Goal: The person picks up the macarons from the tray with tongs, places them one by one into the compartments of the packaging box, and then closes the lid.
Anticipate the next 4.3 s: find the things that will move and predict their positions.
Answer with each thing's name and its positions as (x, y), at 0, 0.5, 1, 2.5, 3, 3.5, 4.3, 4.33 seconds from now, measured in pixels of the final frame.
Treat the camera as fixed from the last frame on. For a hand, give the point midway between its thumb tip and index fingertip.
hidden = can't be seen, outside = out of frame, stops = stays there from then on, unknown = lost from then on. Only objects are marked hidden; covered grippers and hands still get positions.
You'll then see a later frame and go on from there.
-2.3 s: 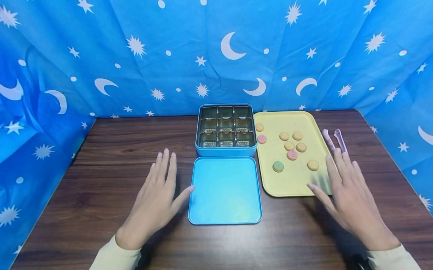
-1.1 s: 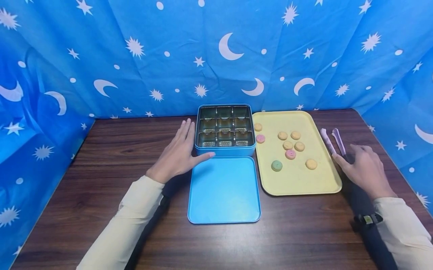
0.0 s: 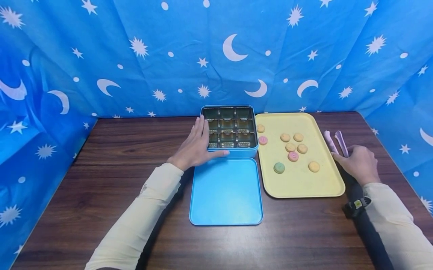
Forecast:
pink-tipped tongs: (340, 150) (341, 149) (343, 147) (333, 176) (333, 177) (334, 176) (317, 161) (316, 160)
yellow macaron: (314, 167) (314, 167) (314, 167) (314, 167) (314, 165) (315, 164) (299, 151) (297, 150)
right hand: (327, 155) (330, 152) (333, 150) (324, 178) (324, 179) (325, 177) (312, 164) (311, 163)

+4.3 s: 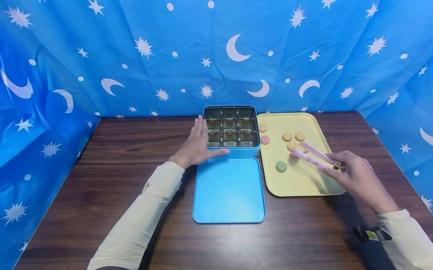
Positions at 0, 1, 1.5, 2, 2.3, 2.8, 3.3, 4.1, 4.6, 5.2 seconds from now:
pink-tipped tongs: (318, 158) (276, 141) (268, 141) (266, 141) (272, 141) (291, 150) (300, 162) (299, 171) (299, 170) (297, 158)
yellow macaron: (299, 149) (259, 135) (251, 135) (247, 144) stops
green macaron: (281, 167) (281, 167) (281, 167) (281, 167) (281, 167) (281, 167) (281, 167) (281, 167) (282, 164) (279, 152)
right hand: (312, 162) (270, 145) (262, 145) (261, 145) (266, 145) (285, 154) (293, 166) (293, 173) (293, 174) (290, 161)

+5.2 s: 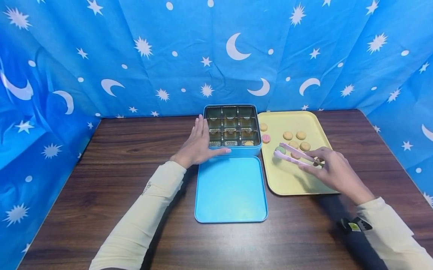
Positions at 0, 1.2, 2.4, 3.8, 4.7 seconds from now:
pink-tipped tongs: (298, 157) (261, 136) (248, 137) (311, 150) (314, 158)
green macaron: (280, 151) (245, 132) (230, 143) stops
right hand: (292, 160) (256, 140) (244, 140) (304, 156) (308, 163)

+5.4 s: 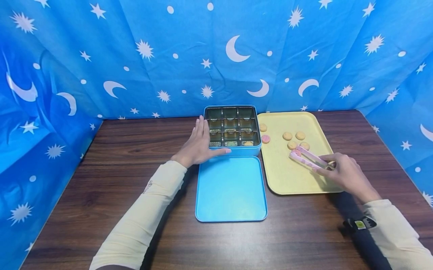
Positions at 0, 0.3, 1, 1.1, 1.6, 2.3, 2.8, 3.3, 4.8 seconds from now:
pink-tipped tongs: (311, 160) (311, 157) (299, 144) (294, 141) (266, 135) (237, 136) (230, 139) (230, 139) (311, 141)
pink macaron: (296, 152) (295, 150) (282, 137) (278, 135) (251, 131) (222, 134) (216, 136) hidden (215, 144)
right hand: (306, 164) (305, 161) (292, 148) (288, 146) (262, 139) (233, 140) (225, 141) (226, 141) (304, 145)

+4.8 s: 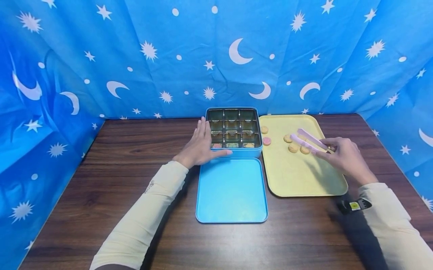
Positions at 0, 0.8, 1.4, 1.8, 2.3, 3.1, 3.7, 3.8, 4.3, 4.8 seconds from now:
pink-tipped tongs: (313, 143) (320, 153) (319, 155) (321, 155) (313, 147) (280, 140) (266, 134) (265, 133) (261, 130) (262, 129)
yellow macaron: (305, 149) (305, 149) (305, 148) (307, 146) (298, 139) (266, 134) (254, 128) (253, 127) (250, 124) hidden
right hand: (305, 147) (313, 156) (313, 159) (314, 158) (307, 152) (275, 143) (260, 138) (259, 137) (257, 135) (258, 134)

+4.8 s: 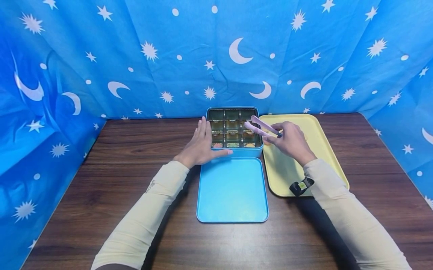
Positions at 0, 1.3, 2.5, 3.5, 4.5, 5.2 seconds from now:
pink-tipped tongs: (262, 128) (305, 145) (306, 152) (286, 136) (247, 128) (243, 129)
yellow macaron: (294, 147) (294, 147) (294, 146) (272, 129) (235, 124) (232, 125)
right hand: (258, 133) (299, 149) (301, 156) (281, 139) (241, 132) (238, 134)

